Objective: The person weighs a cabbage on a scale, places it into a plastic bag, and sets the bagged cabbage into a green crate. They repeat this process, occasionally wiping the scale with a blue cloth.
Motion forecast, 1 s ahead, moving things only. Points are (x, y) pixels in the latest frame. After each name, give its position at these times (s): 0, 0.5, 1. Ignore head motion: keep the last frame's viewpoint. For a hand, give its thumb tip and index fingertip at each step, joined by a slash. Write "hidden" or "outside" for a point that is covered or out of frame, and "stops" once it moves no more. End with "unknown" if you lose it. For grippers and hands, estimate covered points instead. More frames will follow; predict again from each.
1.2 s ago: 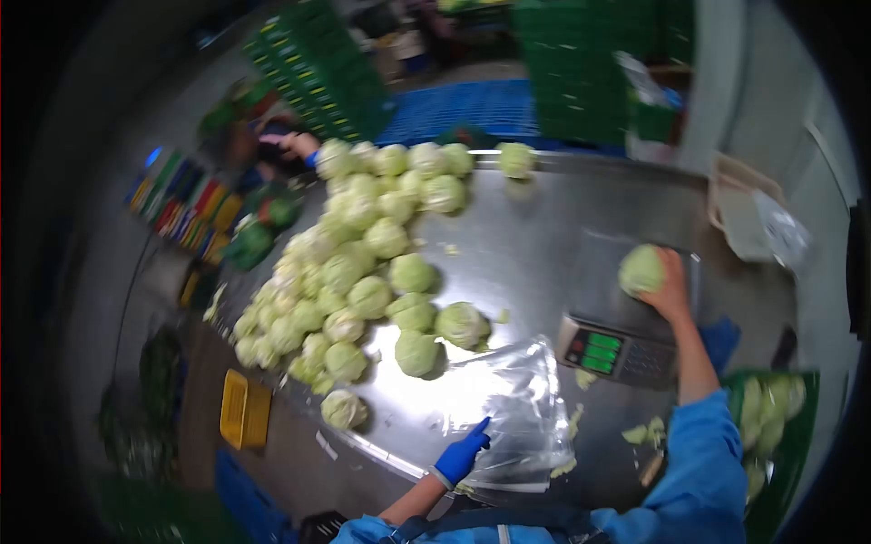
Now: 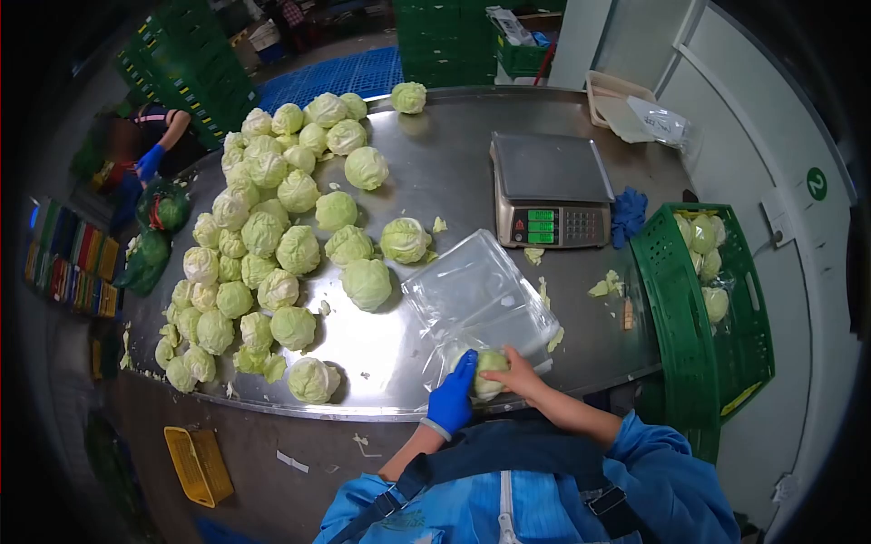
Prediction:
pale green cabbage: (487, 373) (434, 367) (449, 403)
clear plastic bag: (470, 348) (444, 365) (468, 426)
left hand: (464, 393)/(473, 354) (428, 397)/(447, 372) (437, 451)/(412, 429)
right hand: (481, 375)/(501, 346) (458, 365)/(457, 348) (520, 411)/(501, 397)

